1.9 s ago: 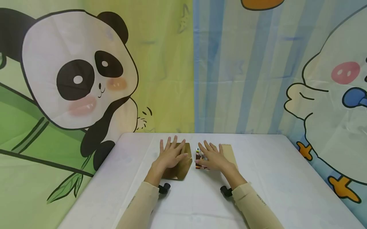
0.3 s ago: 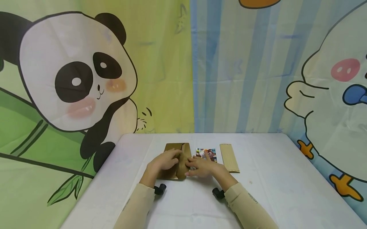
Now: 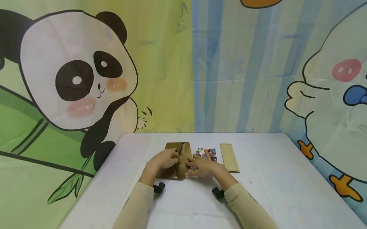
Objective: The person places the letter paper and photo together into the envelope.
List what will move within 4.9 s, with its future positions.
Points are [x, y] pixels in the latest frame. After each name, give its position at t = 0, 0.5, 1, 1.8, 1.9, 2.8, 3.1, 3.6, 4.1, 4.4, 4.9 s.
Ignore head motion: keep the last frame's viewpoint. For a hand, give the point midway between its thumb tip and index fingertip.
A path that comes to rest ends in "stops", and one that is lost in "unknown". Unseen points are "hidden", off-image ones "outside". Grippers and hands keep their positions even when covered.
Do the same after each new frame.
colorful cat photo: [206, 158] [206, 158] [206, 158] [206, 158] [206, 158] [206, 158] [206, 158] [206, 158] [206, 158] [204, 154] [202, 143]
left hand: [177, 160] [174, 165] stops

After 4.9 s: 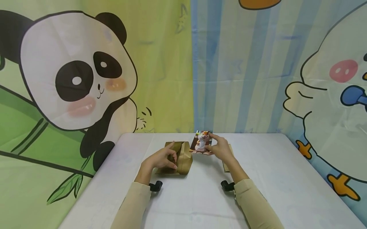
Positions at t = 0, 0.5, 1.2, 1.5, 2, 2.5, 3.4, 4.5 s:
colorful cat photo: [201, 143] [193, 148] [185, 157] [183, 158] [182, 159] [181, 160] stops
right hand: [205, 141] [197, 148] [186, 156] [184, 155] [182, 158] [182, 158] [178, 163] [179, 165]

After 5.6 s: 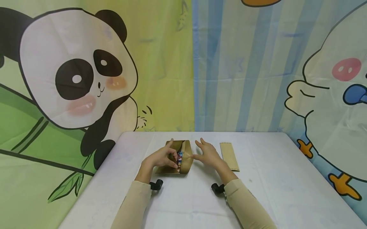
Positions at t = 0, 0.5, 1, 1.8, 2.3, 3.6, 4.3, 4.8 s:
folded tan letter paper: [229, 156] [229, 156] [229, 156] [229, 156] [229, 156] [222, 159] [216, 156] [208, 151]
right hand: [192, 149] [195, 148] [199, 147] [206, 146] unknown

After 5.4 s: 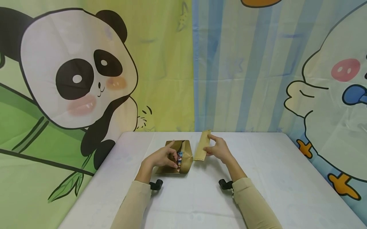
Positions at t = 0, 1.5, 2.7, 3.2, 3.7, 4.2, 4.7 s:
folded tan letter paper: [202, 146] [189, 151] [184, 156] [184, 157] [183, 157] stops
right hand: [204, 142] [191, 147] [185, 154] [185, 155] [184, 156] [181, 159] [179, 160]

